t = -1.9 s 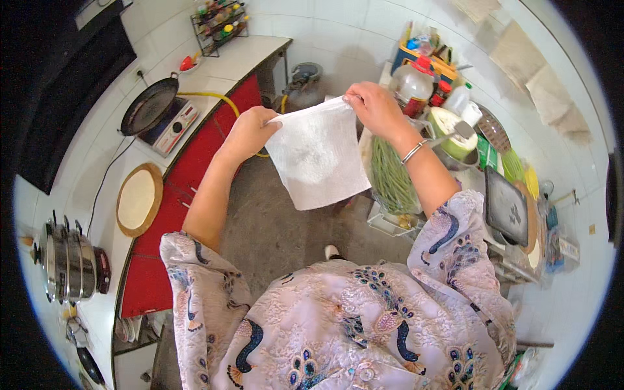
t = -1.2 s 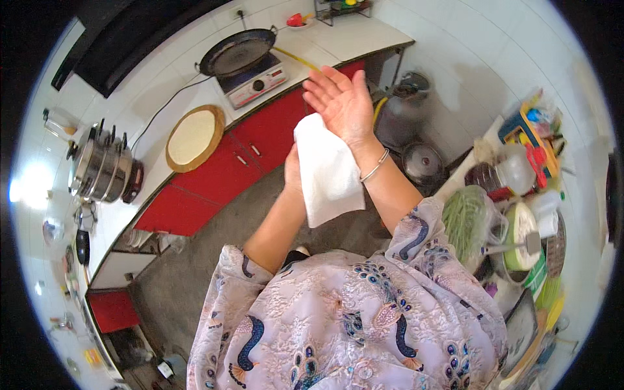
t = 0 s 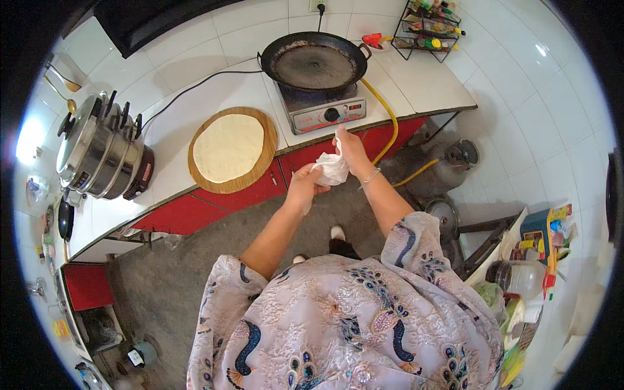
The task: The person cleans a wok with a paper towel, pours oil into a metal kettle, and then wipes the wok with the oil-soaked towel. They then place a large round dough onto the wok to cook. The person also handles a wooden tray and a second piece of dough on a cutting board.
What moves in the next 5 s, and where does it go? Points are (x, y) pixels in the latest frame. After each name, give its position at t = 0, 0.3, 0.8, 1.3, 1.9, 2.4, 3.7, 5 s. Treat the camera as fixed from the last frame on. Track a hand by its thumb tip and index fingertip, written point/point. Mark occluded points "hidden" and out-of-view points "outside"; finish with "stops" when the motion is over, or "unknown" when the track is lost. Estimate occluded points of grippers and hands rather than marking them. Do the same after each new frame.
white paper towel: (331, 167) (324, 116) (339, 67) (317, 22) (345, 39) (278, 46) (330, 90) (309, 42)
left hand: (317, 166)/(326, 165) (297, 116)/(308, 112) (300, 93)/(305, 95) (243, 117)/(248, 115) (233, 122)/(238, 120) (220, 145)/(223, 143) (229, 120)/(233, 118) (233, 143)/(236, 141)
right hand: (339, 130)/(336, 138) (351, 105)/(359, 92) (351, 55)/(348, 54) (326, 25)/(321, 18) (347, 46)/(344, 42) (280, 42)/(278, 39) (325, 86)/(325, 87) (324, 30)/(318, 29)

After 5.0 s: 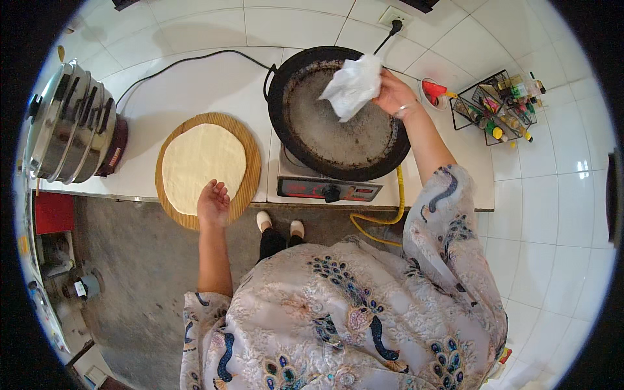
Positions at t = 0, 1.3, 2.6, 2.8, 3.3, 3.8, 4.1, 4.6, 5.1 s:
white paper towel: (352, 86) (375, 94) (285, 124) (367, 139) (392, 211) (401, 281) (406, 291) (409, 157) (410, 146)
left hand: (211, 183)/(215, 180) (211, 182)/(215, 179) (210, 166)/(217, 163) (265, 155)/(275, 148) (369, 207)/(375, 206) (408, 275)/(413, 268) (410, 285)/(412, 283) (407, 166)/(407, 165) (413, 152)/(406, 139)
right hand: (379, 80)/(372, 72) (386, 99)/(383, 97) (292, 132)/(287, 129) (381, 143)/(369, 134) (402, 216)/(410, 203) (411, 287)/(407, 284) (420, 291)/(419, 290) (417, 299)/(419, 295) (410, 315)/(411, 313)

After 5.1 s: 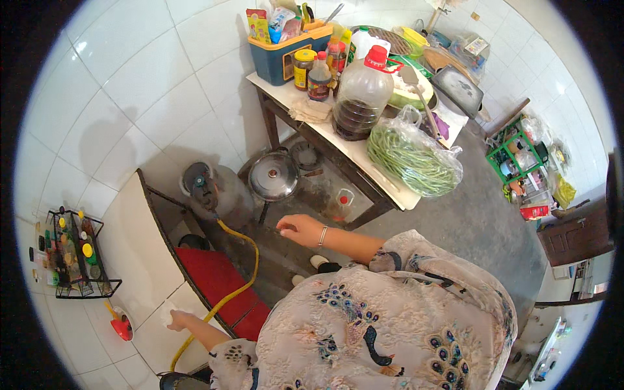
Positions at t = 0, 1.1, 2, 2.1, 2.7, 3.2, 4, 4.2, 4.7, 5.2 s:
white paper towel: (168, 313) hidden hidden hidden hidden hidden hidden (167, 326) stops
small metal oil kettle with hinged lid: hidden (345, 83) (345, 83) (345, 83) (346, 75) (376, 13) (215, 147) (178, 207) (164, 293) (163, 293)
left hand: (169, 309)/(167, 319) (304, 108)/(304, 104) (339, 99)/(339, 100) (339, 98)/(339, 99) (340, 92)/(341, 90) (326, 63)/(328, 58) (206, 167)/(213, 170) (187, 233)/(193, 234) (167, 306)/(184, 309) (171, 305)/(179, 307)
right hand: (284, 232)/(282, 226) (405, 105)/(400, 104) (367, 92)/(367, 89) (364, 91)/(362, 83) (354, 86)/(348, 69) (384, 20)/outside (243, 130)/(187, 119) (191, 194)/(148, 181) (195, 270)/(171, 257) (167, 283)/(153, 276)

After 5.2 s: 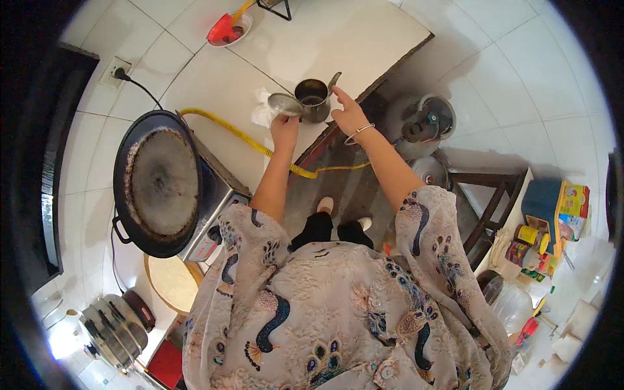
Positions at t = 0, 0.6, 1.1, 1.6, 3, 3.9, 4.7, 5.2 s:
small metal oil kettle with hinged lid: (312, 100) (308, 102) (405, 153) stops
large plastic oil bottle with red handle: (507, 303) (507, 303) (507, 303) (507, 303) (532, 312) (504, 217) (491, 186) (497, 189)
red oil bottle cap: (531, 325) (531, 325) (531, 325) (531, 325) (571, 322) (522, 267) (460, 173) (467, 177)
left hand: (297, 111)/(295, 120) (294, 128)/(289, 122) (418, 162)/(416, 159) (517, 300)/(530, 297) (579, 321)/(568, 325) (526, 273)/(521, 263) (469, 170)/(464, 172) (471, 176)/(469, 176)
right hand: (333, 112)/(334, 88) (349, 134)/(346, 106) (473, 221)/(489, 209) (497, 346)/(501, 343) (508, 325)/(510, 320) (527, 263)/(519, 244) (553, 225)/(535, 210) (560, 232)/(543, 217)

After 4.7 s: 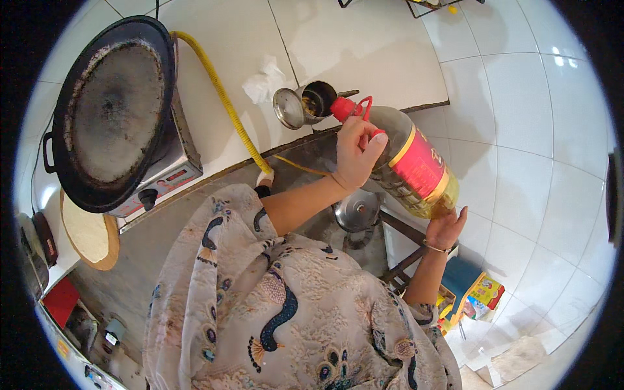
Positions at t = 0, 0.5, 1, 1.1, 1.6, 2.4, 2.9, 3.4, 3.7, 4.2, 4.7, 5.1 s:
large plastic oil bottle with red handle: (405, 162) (411, 166) (412, 167) (413, 169) (414, 172) (420, 176) (422, 178) (406, 177) (396, 176) (383, 180) (404, 180) (413, 179)
red oil bottle cap: (372, 138) (379, 143) (377, 145) (379, 147) (379, 152) (383, 153) (384, 154) (386, 158) (392, 161) (401, 174) (390, 172) (391, 169)
left hand: (381, 137)/(376, 138) (383, 142)/(381, 143) (381, 144)/(380, 147) (381, 146)/(380, 148) (380, 152)/(380, 154) (386, 154)/(383, 155) (385, 154)/(385, 155) (391, 158)/(385, 158) (397, 162)/(390, 160) (408, 174)/(397, 170) (398, 173)/(389, 171) (397, 169)/(389, 167)
right hand: (465, 208)/(447, 192) (472, 216)/(455, 199) (472, 218)/(456, 200) (474, 219)/(458, 201) (475, 225)/(459, 208) (479, 231)/(464, 212) (481, 233)/(467, 215) (456, 227)/(443, 211) (439, 226)/(421, 208) (420, 227)/(402, 210) (448, 233)/(433, 216) (464, 236)/(448, 216)

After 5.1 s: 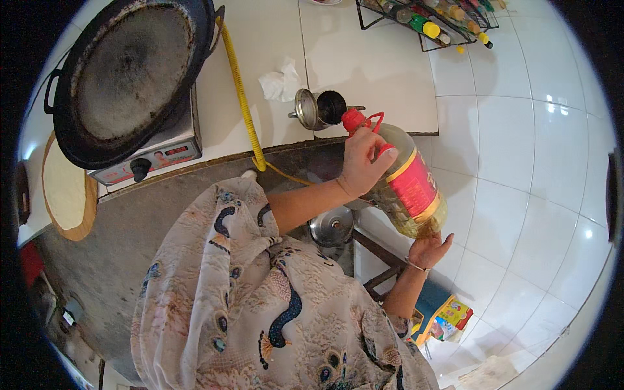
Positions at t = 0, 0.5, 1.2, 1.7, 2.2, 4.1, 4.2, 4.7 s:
large plastic oil bottle with red handle: (402, 178) (401, 176) (383, 182) (381, 180) (364, 193) (397, 281) (396, 282) (388, 282)
red oil bottle cap: (385, 152) (383, 151) (394, 153) (383, 153) hidden (413, 271) (409, 274) (402, 276)
left hand: (392, 152)/(383, 152) (389, 150)/(381, 150) (404, 158)/(392, 154) (398, 161)/(387, 159) (411, 189)/(403, 182) (409, 279)/(412, 267) (404, 281)/(411, 271) (396, 279)/(408, 280)
right hand: (452, 236)/(435, 216) (449, 230)/(434, 212) (424, 231)/(406, 214) (415, 231)/(397, 214) (358, 228)/(349, 210) (415, 288)/(410, 285) (414, 288)/(409, 285) (408, 285)/(401, 283)

